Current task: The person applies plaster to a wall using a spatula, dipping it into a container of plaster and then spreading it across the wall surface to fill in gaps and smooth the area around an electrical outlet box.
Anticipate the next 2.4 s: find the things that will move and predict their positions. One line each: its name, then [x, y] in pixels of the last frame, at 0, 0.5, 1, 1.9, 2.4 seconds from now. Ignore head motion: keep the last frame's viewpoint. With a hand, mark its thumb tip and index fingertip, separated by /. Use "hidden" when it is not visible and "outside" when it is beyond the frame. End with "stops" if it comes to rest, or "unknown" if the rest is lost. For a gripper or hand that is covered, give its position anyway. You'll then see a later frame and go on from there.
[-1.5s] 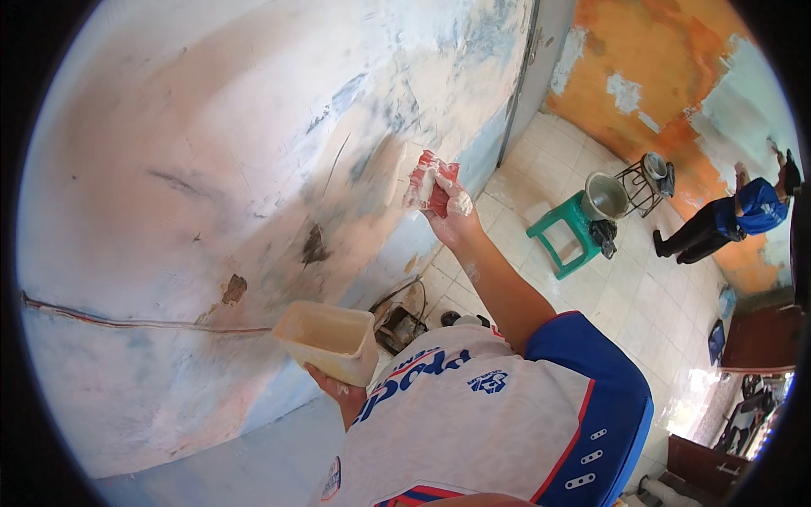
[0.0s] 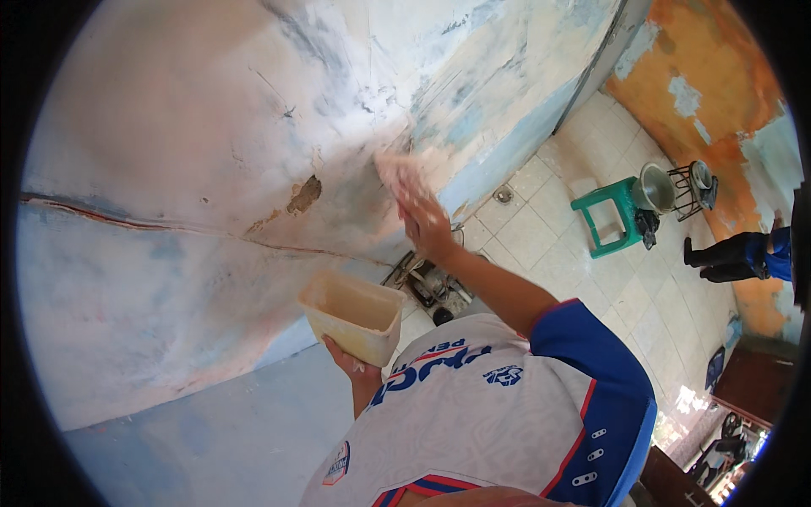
red plaster spatula: [402, 179] [401, 173] [463, 91] [412, 197] [438, 139]
right hand: [408, 203]/[398, 184] [406, 194]/[397, 178] [456, 109]/[459, 87] [427, 214]/[420, 196] [432, 168]/[430, 148]

